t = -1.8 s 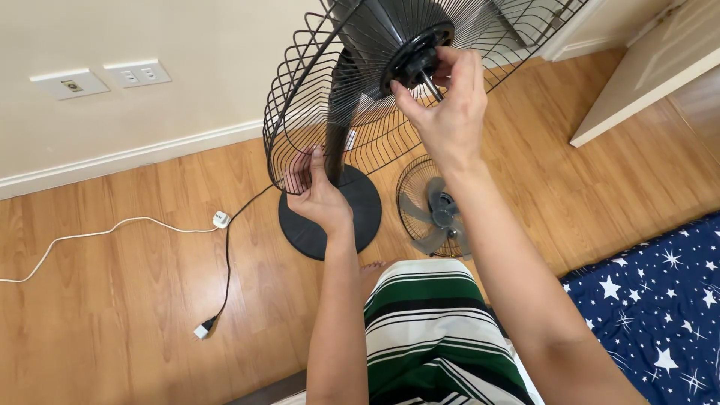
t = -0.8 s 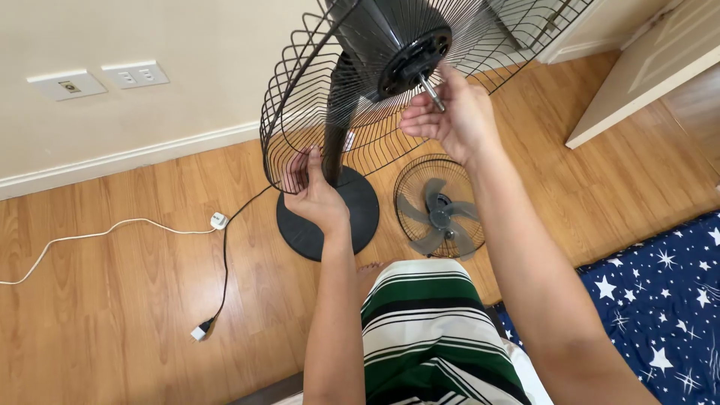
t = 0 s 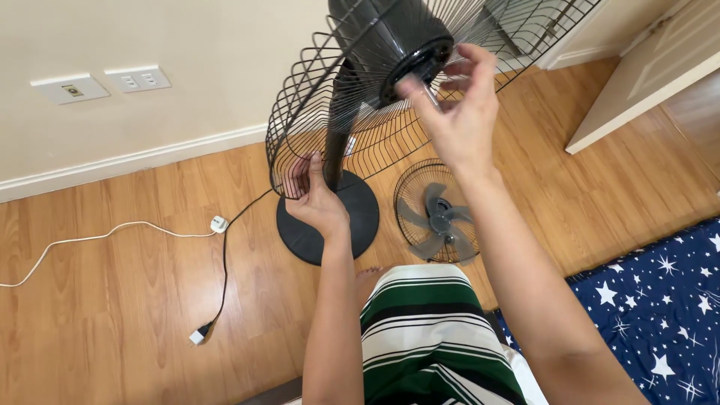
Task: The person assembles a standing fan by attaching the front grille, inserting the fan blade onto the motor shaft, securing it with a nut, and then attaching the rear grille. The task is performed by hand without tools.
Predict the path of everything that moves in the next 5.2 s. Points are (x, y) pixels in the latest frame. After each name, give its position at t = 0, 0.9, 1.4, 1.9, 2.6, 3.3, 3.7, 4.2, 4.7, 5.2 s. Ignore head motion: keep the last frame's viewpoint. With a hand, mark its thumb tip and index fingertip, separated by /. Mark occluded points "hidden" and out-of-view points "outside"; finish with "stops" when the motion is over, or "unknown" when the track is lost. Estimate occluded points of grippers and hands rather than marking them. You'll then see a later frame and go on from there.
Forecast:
right hand: (406, 85)/(461, 50) (407, 84)/(446, 62) (449, 53)/(451, 77) (452, 62)/(439, 75) (406, 74)/(433, 76) (403, 85)/(440, 65) (428, 63)/(439, 69) (402, 86)/(444, 64) (437, 53)/(426, 72) (406, 79)/(446, 64)

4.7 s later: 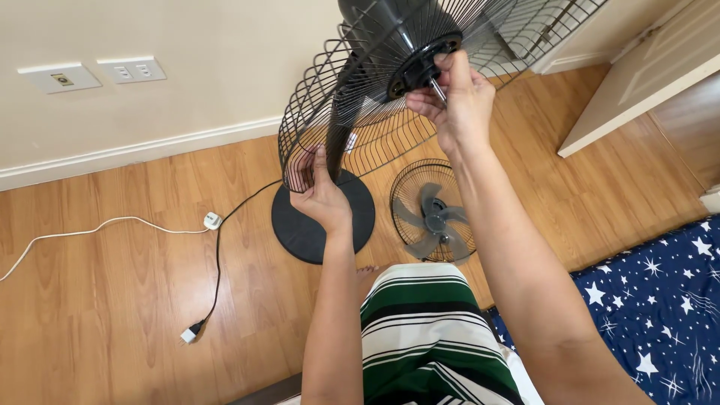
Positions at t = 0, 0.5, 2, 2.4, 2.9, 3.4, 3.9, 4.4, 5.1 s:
black grille lock nut: (423, 70) (432, 66) (433, 69) (426, 69) (427, 67) (425, 63) (426, 63) (430, 67) (460, 76)
black wire rear grille: (417, 71) (421, 71) (421, 72) (417, 72) (418, 69) (412, 66) (410, 65) (412, 68) (304, 85)
left hand: (318, 151)/(316, 148) (319, 153)/(316, 149) (321, 154)/(318, 149) (321, 155)/(319, 150) (321, 152)/(319, 147) (323, 150)/(322, 147) (322, 150)/(322, 147) (323, 152)/(323, 147) (335, 164)/(305, 159)
right hand: (447, 54)/(435, 72) (416, 78)/(456, 66) (419, 85)/(456, 68) (414, 84)/(448, 65) (418, 76)/(453, 68) (417, 77)/(449, 65) (413, 72)/(448, 67) (420, 74)/(456, 70) (514, 121)/(527, 135)

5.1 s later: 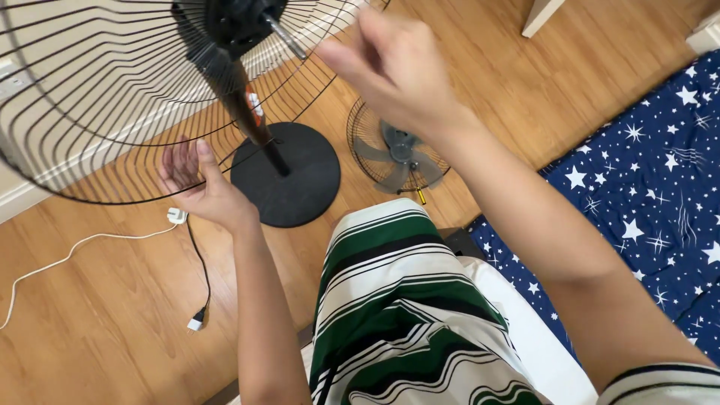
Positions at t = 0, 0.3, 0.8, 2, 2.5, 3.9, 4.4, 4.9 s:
black wire rear grille: (202, 51) (253, 33) stops
gray translucent fan blade: (399, 152) (399, 152) (399, 152) (402, 162) (447, 116) (369, 149) (370, 126) (377, 117)
small dark blade cap nut: (413, 165) (413, 165) (413, 165) (434, 169) (514, 180) hidden hidden hidden
left hand: (201, 146)/(168, 150) (267, 178)/(253, 178) (363, 204)/(354, 200) (383, 175)/(385, 159) (425, 131)/(444, 138) (288, 126)/(299, 122) (298, 120)/(296, 105) (315, 103)/(298, 91)
right hand: (327, 54)/(368, 63) (485, 49)/(469, 110) (425, 207)/(429, 210) (425, 172)/(440, 166) (515, 182)/(525, 173) (385, 137)/(374, 130) (368, 136)/(369, 106) (384, 105)/(376, 92)

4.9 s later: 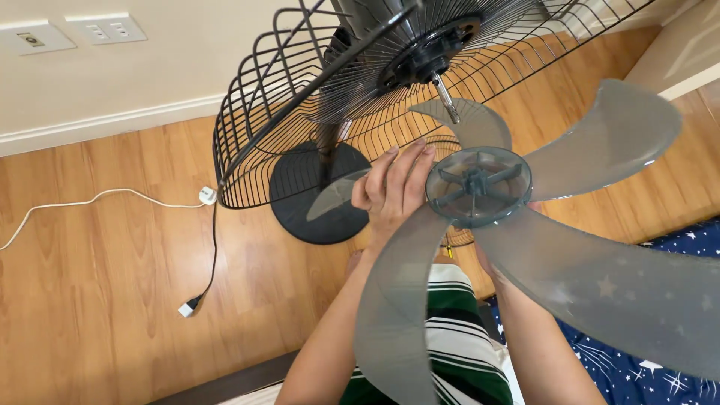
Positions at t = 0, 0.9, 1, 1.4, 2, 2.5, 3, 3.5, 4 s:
black wire rear grille: (411, 71) (411, 71) (411, 71) (411, 71) (411, 71) (411, 71) (411, 71) (461, 118) (466, 119)
gray translucent fan blade: (478, 187) (487, 198) (486, 201) (505, 181) (468, 134) (445, 123) (459, 134) (471, 116) (488, 117)
small dark blade cap nut: hidden hidden hidden hidden hidden (471, 175) (475, 160) (479, 146) hidden
left hand: (435, 162)/(427, 146) (455, 173)/(424, 137) (459, 197)/(421, 148) (452, 188)/(437, 159) (439, 175)/(419, 153) (428, 164)/(407, 144) (395, 224)/(356, 175) (345, 209)/(283, 146) (354, 206)/(292, 156)
right hand: (512, 188)/(497, 166) (450, 237)/(533, 160) (464, 250)/(529, 164) (552, 211)/(503, 158) (514, 149)/(472, 134) (500, 125)/(467, 124) (512, 111)/(474, 113) (524, 102)/(485, 109) (521, 106)/(493, 103)

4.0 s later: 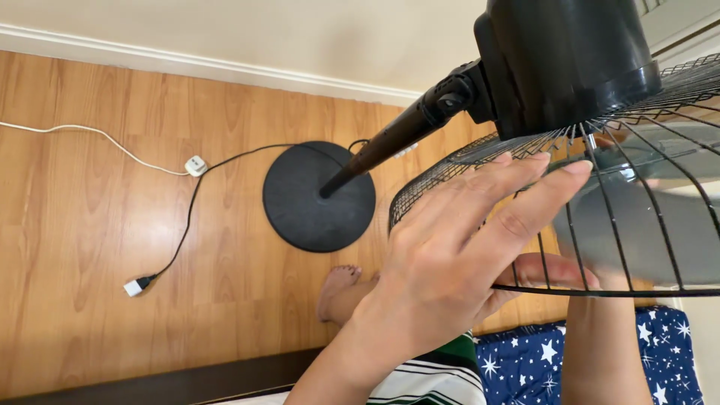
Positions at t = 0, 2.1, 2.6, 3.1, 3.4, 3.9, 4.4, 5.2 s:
black wire rear grille: (574, 180) (568, 169) (548, 141) (528, 113) (516, 95) (479, 81) (498, 93) outside
gray translucent fan blade: (608, 186) (587, 149) (587, 146) (613, 138) stops
small dark blade cap nut: hidden (585, 174) (588, 177) (604, 212) (632, 217) (620, 175) (631, 171) (619, 160)
black standing fan body: (495, 84) (517, 64) (508, 59) (499, 52) (493, 48) (469, 52) (483, 60) (625, 63)
left hand: (563, 257)/(563, 185) outside unknown
right hand: (630, 183)/(589, 171) (600, 143)/(582, 138) (630, 145)/(599, 136) (637, 208)/(629, 187) (653, 220)/(649, 200) (625, 182)/(628, 170) (641, 179)/(631, 177) (640, 170)/(610, 172)

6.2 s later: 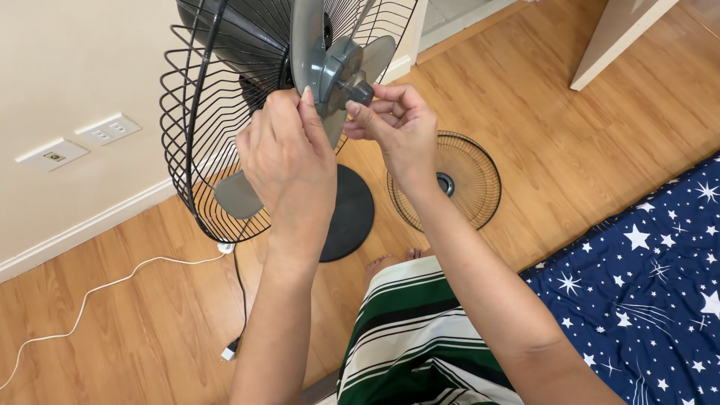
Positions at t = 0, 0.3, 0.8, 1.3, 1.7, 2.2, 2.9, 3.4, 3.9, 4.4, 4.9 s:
small dark blade cap nut: (360, 92) (361, 93) (361, 92) (360, 86) (356, 94) (359, 94) (357, 99) (354, 101) (351, 102) (351, 106) (350, 110)
left hand: (310, 94)/(303, 109) (309, 96)/(304, 107) (310, 94)/(304, 106) (308, 96)/(302, 106) (309, 95)/(301, 105) (310, 102)/(303, 109) (300, 108)/(296, 116) (294, 109)/(290, 120) stops
right hand: (359, 106)/(370, 91) (366, 95)/(369, 102) (359, 108)/(371, 85) (356, 101)/(372, 75) (367, 91)/(367, 81) (386, 90)/(373, 83) (381, 93)/(374, 92) (358, 109)/(365, 90) (347, 109)/(364, 94) (347, 114)/(367, 93) (345, 123)/(377, 98)

